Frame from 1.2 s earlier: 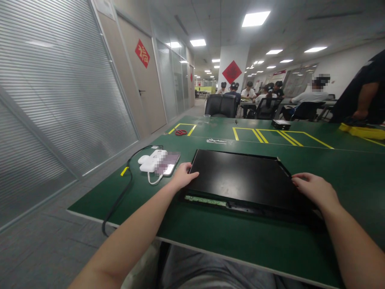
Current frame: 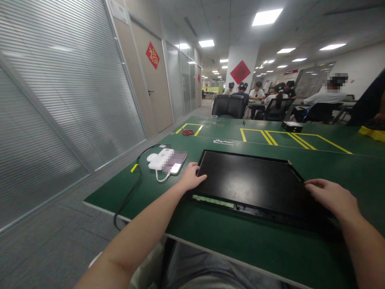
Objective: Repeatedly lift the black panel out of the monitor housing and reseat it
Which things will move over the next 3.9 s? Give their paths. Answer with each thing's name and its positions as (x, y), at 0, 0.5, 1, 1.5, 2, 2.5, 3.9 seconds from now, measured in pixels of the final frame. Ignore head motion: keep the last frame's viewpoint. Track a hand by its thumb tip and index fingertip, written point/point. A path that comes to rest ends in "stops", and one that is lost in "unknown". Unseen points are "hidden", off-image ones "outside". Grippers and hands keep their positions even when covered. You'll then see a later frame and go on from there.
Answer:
left hand: (206, 177)/(202, 172) (206, 178)/(203, 174) (200, 174)/(200, 166) (195, 173)/(197, 175) (201, 167)/(201, 163) (202, 164)/(200, 161) (207, 169)/(203, 166)

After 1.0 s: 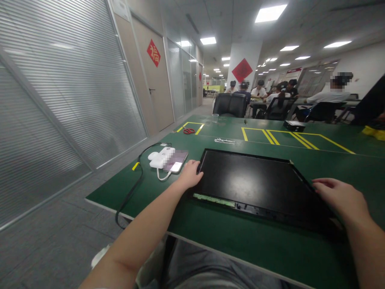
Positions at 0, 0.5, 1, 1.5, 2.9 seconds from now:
left hand: (201, 173)/(201, 165) (197, 172)/(198, 173) (202, 166)/(202, 162) (203, 163)/(201, 160) (208, 168)/(205, 165)

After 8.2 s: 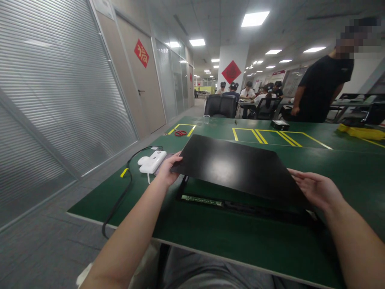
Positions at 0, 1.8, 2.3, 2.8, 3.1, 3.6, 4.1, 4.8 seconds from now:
flat black display panel: (238, 167) (239, 176) (237, 177) (236, 175) (235, 176) (234, 176) (236, 176) (237, 174)
left hand: (183, 160)/(188, 150) (196, 177)/(193, 172) (197, 176)/(194, 172) (198, 170)/(191, 163) (193, 170)/(188, 163) (191, 169)/(187, 162) (194, 169)/(193, 162) (196, 166)/(197, 159)
right hand: (296, 177)/(287, 169) (294, 174)/(291, 174) (290, 176)/(289, 179) (287, 180)/(288, 181) (288, 181)/(287, 181) (289, 181)/(286, 181) (289, 181)/(287, 181) (292, 181)/(290, 183)

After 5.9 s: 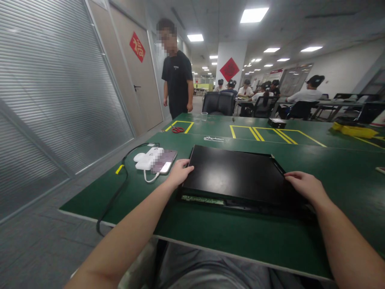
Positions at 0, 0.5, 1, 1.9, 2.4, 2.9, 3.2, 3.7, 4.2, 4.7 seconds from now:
flat black display panel: (236, 173) (237, 176) (238, 177) (237, 176) (236, 171) (231, 169) (235, 172) (235, 173) (236, 172) (240, 164)
black monitor housing frame with green circuit strip: (237, 205) (237, 205) (237, 205) (237, 205) (237, 197) (233, 195) (238, 200) (233, 200) (235, 203) (235, 203)
left hand: (194, 168)/(196, 165) (192, 173)/(192, 168) (193, 172)/(193, 163) (185, 171)/(187, 169) (191, 164)/(190, 156) (187, 158)/(185, 152) (195, 165)/(189, 156) (193, 165)/(191, 165) (195, 168)/(193, 166) (195, 160)/(194, 153)

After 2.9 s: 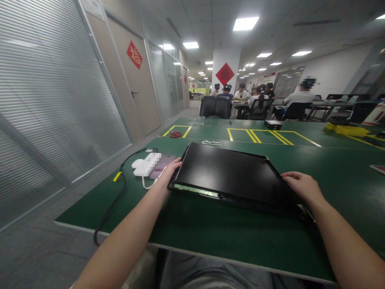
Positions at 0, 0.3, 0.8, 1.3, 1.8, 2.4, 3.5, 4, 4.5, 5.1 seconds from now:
flat black display panel: (229, 173) (234, 175) (233, 176) (234, 176) (237, 168) (257, 166) (320, 165) hidden hidden (263, 156)
black monitor housing frame with green circuit strip: (231, 199) (237, 204) (232, 204) (234, 207) stops
left hand: (185, 163)/(183, 157) (193, 170)/(187, 161) (192, 170)/(190, 170) (193, 173)/(191, 171) (193, 165)/(192, 158) (186, 162)/(188, 162) (190, 177)/(193, 174) (190, 179)/(193, 175) (190, 176)/(193, 172) (191, 163)/(188, 158)
right hand: (284, 178)/(281, 179) (288, 178)/(285, 177) (284, 178)/(281, 179) (285, 178)/(282, 178) (283, 174)/(285, 175) (304, 170)/(307, 171) (336, 178)/(354, 181) unknown

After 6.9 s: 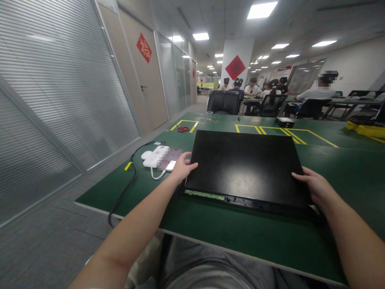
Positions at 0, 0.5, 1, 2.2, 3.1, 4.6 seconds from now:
flat black display panel: (245, 165) (245, 165) (244, 169) (242, 174) (242, 175) (242, 171)
left hand: (200, 164)/(193, 155) (199, 165)/(194, 156) (196, 167)/(193, 159) (198, 169)/(195, 166) (194, 167)/(194, 161) (195, 159)/(191, 156)
right hand: (289, 177)/(289, 167) (288, 176)/(288, 166) (285, 177)/(284, 170) (283, 178)/(287, 176) (291, 178)/(290, 174) (292, 182)/(288, 180)

